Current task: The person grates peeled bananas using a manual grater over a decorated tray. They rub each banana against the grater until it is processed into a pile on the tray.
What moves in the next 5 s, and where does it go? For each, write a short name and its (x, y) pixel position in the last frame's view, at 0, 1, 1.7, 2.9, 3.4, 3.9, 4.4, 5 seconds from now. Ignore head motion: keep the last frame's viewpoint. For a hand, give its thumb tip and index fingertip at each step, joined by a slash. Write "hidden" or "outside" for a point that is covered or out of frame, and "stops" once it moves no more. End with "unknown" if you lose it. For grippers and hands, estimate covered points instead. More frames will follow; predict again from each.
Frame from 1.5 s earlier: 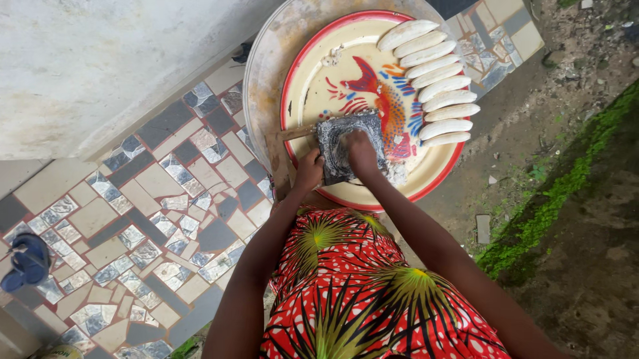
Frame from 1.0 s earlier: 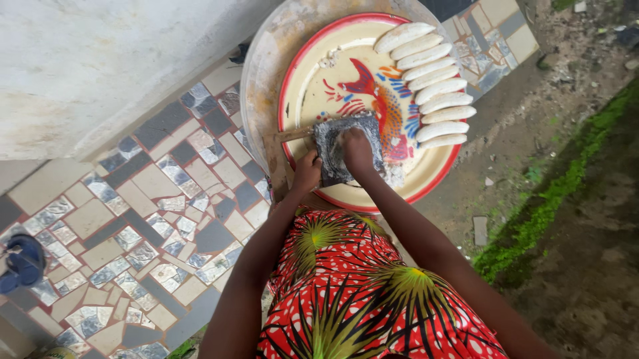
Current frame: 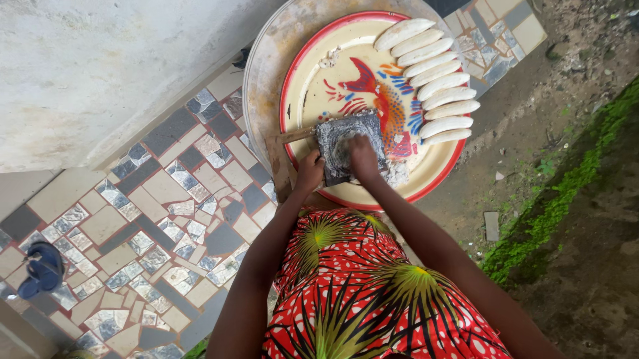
small peeled banana piece: hidden (347, 145) (351, 141) (345, 133) (326, 143) (334, 127) (335, 131) (353, 133)
metal grater with wooden frame: (350, 147) (350, 147) (349, 148) (342, 140) (339, 138) (338, 140) stops
left hand: (323, 158)/(321, 158) (322, 158)/(321, 159) (322, 158)/(321, 157) (316, 154)/(314, 157) (312, 153)/(312, 148) (309, 156)/(309, 156) stops
right hand: (356, 153)/(349, 143) (347, 148)/(353, 141) (354, 142)/(356, 141) (352, 137)/(349, 137) (330, 149)/(327, 148) (338, 132)/(335, 131) (339, 139)/(337, 135) (365, 130)/(363, 127)

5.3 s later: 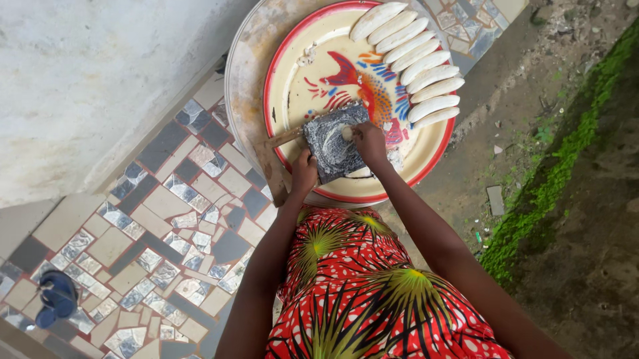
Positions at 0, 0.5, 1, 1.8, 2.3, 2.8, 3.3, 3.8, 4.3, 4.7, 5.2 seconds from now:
small peeled banana piece: (347, 133) (343, 138) (347, 134) (340, 139) (351, 133) (351, 134) (350, 134) (350, 135) (340, 146) stops
right hand: (357, 135)/(355, 130) (348, 144)/(346, 136) (346, 135)/(350, 131) (347, 149)/(343, 143) (359, 140)/(355, 136) (346, 157)/(344, 155) (347, 157)/(344, 154) (355, 137)/(356, 139) (347, 148)/(346, 151) (342, 155)/(341, 157) (344, 159)/(337, 158)

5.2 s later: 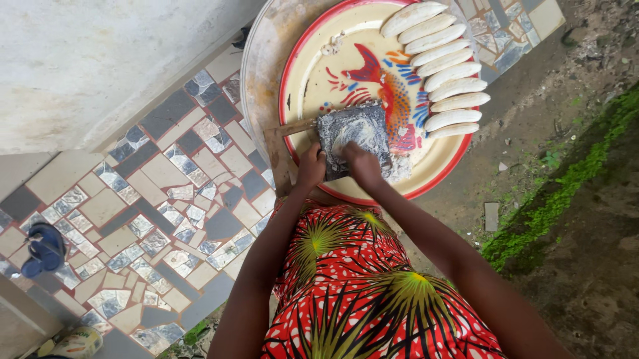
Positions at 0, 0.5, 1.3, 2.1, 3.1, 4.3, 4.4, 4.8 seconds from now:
small peeled banana piece: (347, 136) (347, 134) (348, 133) (362, 132) (341, 151) (353, 132) stops
right hand: (348, 155)/(341, 152) (354, 139)/(351, 137) (356, 137)/(353, 131) (364, 135)/(366, 130) (347, 156)/(345, 154) (351, 152)/(346, 151) (360, 134)/(357, 135) (360, 136)/(357, 133)

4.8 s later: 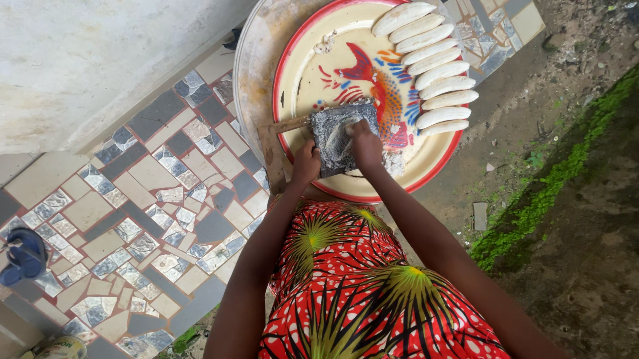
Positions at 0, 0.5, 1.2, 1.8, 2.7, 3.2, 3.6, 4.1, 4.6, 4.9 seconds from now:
right hand: (356, 133)/(353, 130) (350, 141)/(343, 137) (358, 139)/(355, 131) (336, 159)/(336, 159) (352, 139)/(348, 134) (358, 138)/(353, 135) (360, 128)/(357, 124) (364, 132)/(357, 130) (356, 132)/(357, 127) (351, 127)/(357, 124)

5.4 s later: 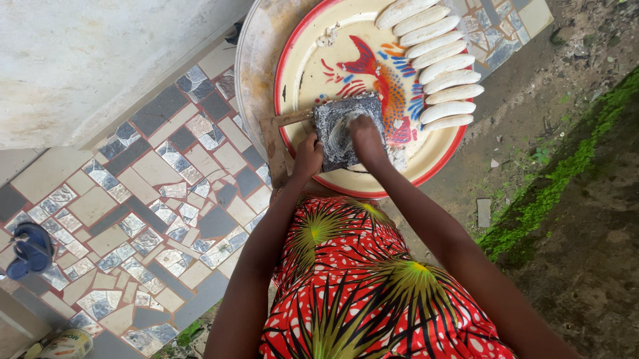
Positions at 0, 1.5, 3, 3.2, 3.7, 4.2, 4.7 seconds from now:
small peeled banana piece: (349, 122) (335, 137) (347, 125) (347, 124) (348, 124) (351, 129) (339, 142)
right hand: (357, 132)/(352, 128) (341, 150)/(336, 143) (347, 126)/(348, 121) (350, 124)/(348, 117) (353, 127)/(351, 123) (355, 130)/(355, 129) (345, 150)/(343, 144)

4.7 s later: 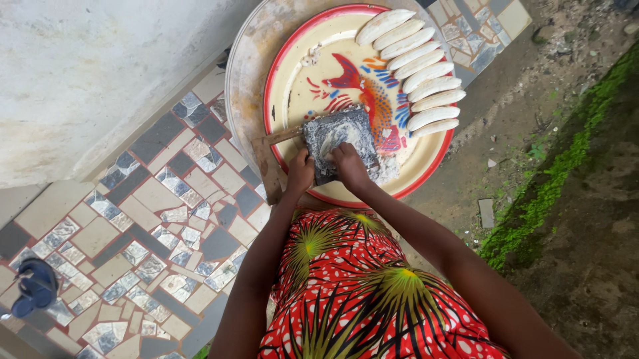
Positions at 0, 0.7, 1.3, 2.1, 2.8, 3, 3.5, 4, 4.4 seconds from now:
small peeled banana piece: (330, 155) (329, 155) (344, 137) (341, 139) (339, 141) (341, 138) (338, 136) (327, 151) hidden
right hand: (337, 161)/(335, 156) (331, 161)/(332, 158) (346, 139)/(347, 138) (341, 150)/(337, 150) (340, 143)/(342, 140) (343, 139)/(344, 139) (345, 139)/(344, 139) (336, 166)/(333, 162) (332, 163)/(332, 161)

